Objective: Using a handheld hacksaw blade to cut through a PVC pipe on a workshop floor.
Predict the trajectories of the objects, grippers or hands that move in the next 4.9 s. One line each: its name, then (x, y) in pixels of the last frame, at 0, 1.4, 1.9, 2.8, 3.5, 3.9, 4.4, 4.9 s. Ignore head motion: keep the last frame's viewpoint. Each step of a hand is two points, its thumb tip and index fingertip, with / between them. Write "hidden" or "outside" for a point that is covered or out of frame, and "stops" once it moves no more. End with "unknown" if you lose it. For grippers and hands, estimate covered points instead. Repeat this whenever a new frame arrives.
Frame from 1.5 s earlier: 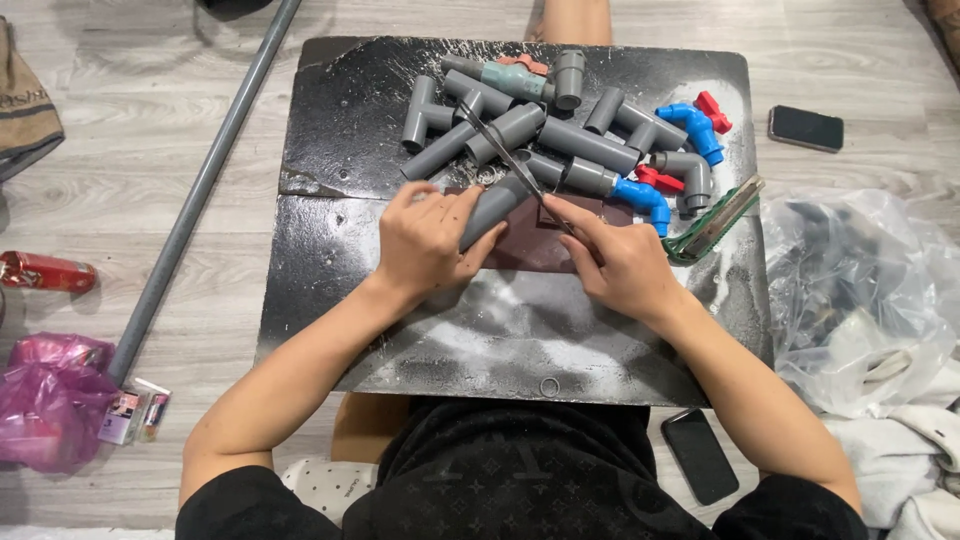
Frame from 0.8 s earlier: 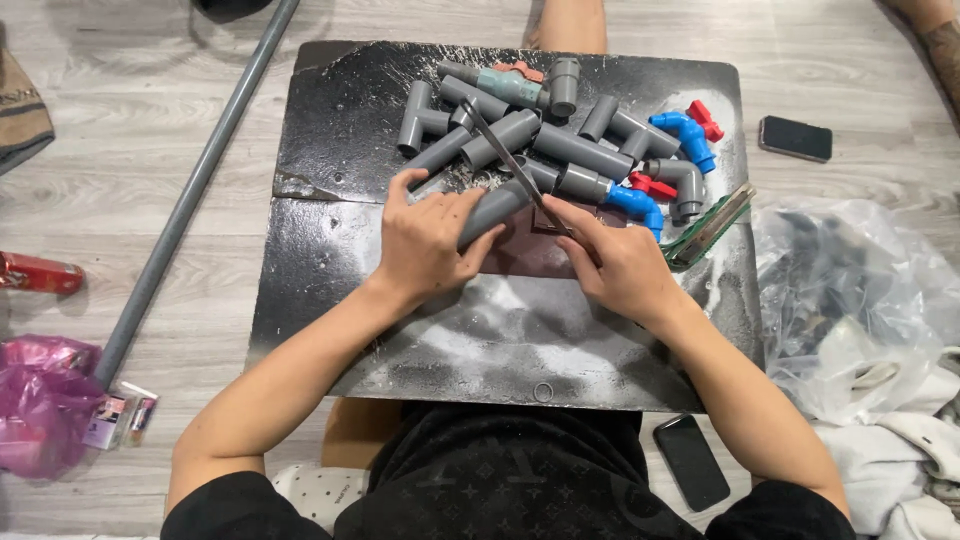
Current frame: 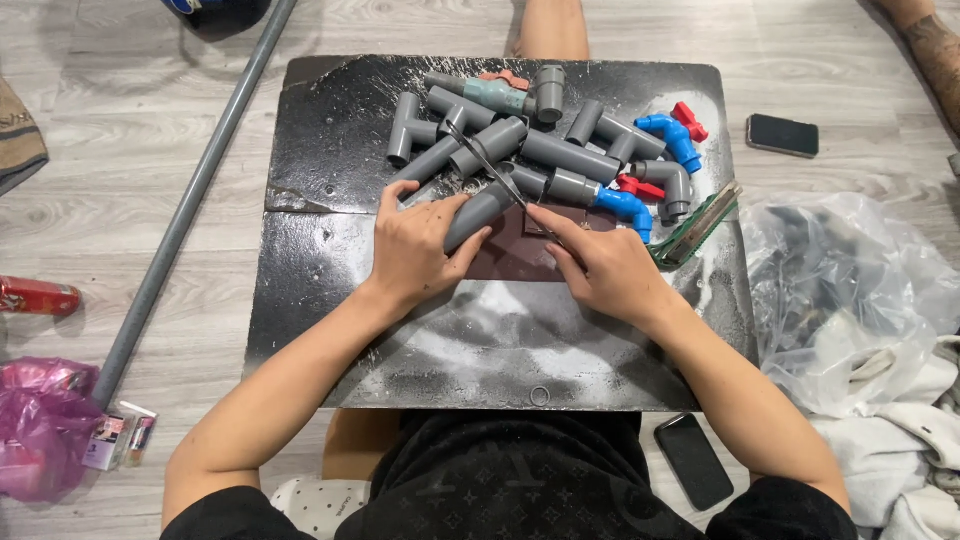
short gray PVC pipe: (478, 213) (467, 227) (467, 227) (467, 227) (467, 227) (467, 227) (461, 221) (483, 210)
black-handled hacksaw: (519, 199) (543, 240) (543, 240) (543, 240) (543, 240) (543, 240) (536, 235) (559, 230)
left hand: (485, 226)/(466, 197) (416, 224)/(390, 168) (291, 334)/(283, 302) (249, 349)/(259, 323) (186, 318)/(212, 290) (202, 283)/(239, 259) (304, 262)/(275, 213) (326, 260)/(311, 201)
right hand: (553, 246)/(529, 205) (820, 197)/(832, 189) (736, 278)/(729, 312) (695, 321)/(694, 334) (682, 275)/(679, 282) (711, 274)/(697, 280) (718, 307)/(712, 284) (735, 333)/(719, 294)

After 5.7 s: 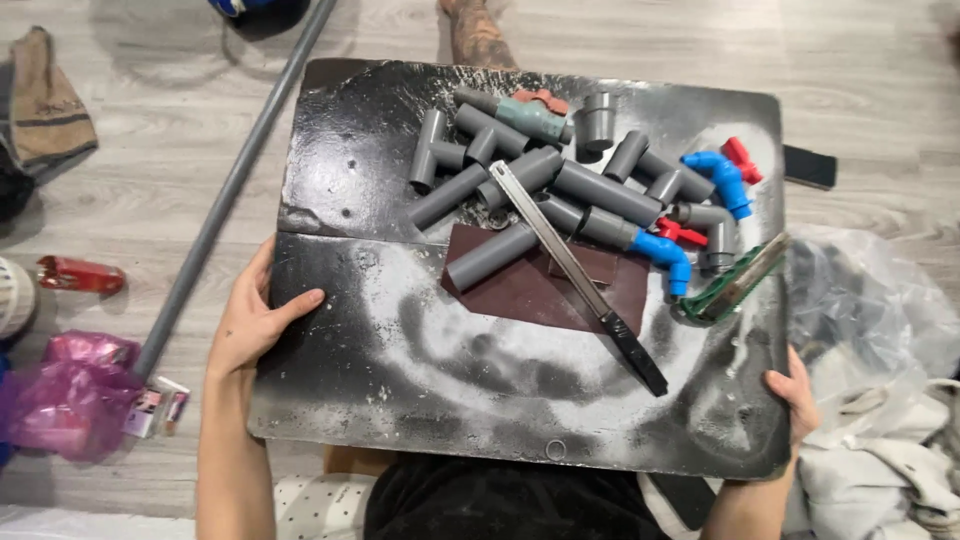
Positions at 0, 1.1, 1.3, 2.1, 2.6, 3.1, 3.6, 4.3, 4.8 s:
short gray PVC pipe: (494, 256) (481, 266) (485, 257) (438, 234) (414, 217) (453, 233) (440, 228) (456, 245) (454, 237)
black-handled hacksaw: (578, 276) (567, 296) (549, 280) (510, 254) (499, 248) (509, 248) (509, 248) (503, 245) (501, 238)
black paint-stained low table: (533, 258) (510, 268) stops
left hand: (322, 304)/(298, 229) (452, 273)/(460, 241) (487, 281)/(484, 236) (457, 244)/(439, 211) (430, 221)/(412, 192) (464, 246)/(447, 214) (452, 238)/(434, 204) (462, 256)/(437, 242) (465, 251)/(437, 238)
right hand: (771, 380)/(757, 340) (609, 351)/(623, 314) (562, 325)/(569, 295) (547, 303)/(526, 266) (552, 303)/(521, 271) (555, 299)/(529, 263) stops

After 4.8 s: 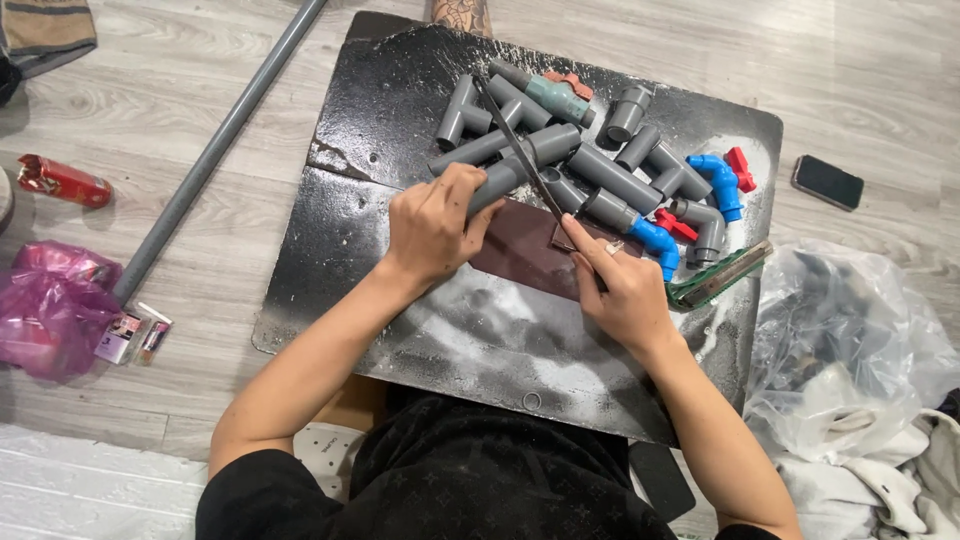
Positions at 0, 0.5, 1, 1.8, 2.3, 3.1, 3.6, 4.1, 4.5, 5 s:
short gray PVC pipe: (495, 181) (493, 187) (490, 174) (475, 174) (474, 174) (482, 173) (506, 198) stops
left hand: (502, 197)/(478, 181) (499, 199)/(478, 181) (494, 188)/(474, 171) (485, 182)/(463, 165) (485, 182)/(463, 165) (492, 181)/(470, 165) (512, 210)/(494, 193) stops

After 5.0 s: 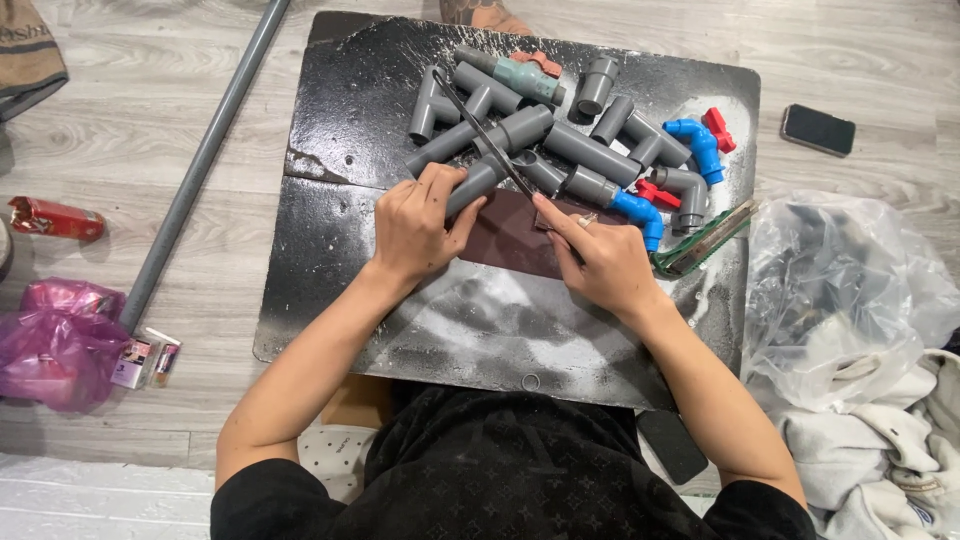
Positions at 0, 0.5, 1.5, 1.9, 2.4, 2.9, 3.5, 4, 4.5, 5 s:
short gray PVC pipe: (473, 185) (472, 184) (472, 162) (490, 184) (489, 186) (489, 186) (487, 189) (475, 182) (483, 188) (481, 189)
left hand: (482, 197)/(461, 179) (482, 195)/(465, 177) (471, 178)/(456, 165) (495, 195)/(478, 181) (494, 195)/(479, 181) (498, 195)/(481, 180) (495, 199)/(477, 179) (488, 191)/(467, 174) (491, 198)/(473, 182) (486, 201)/(472, 180)

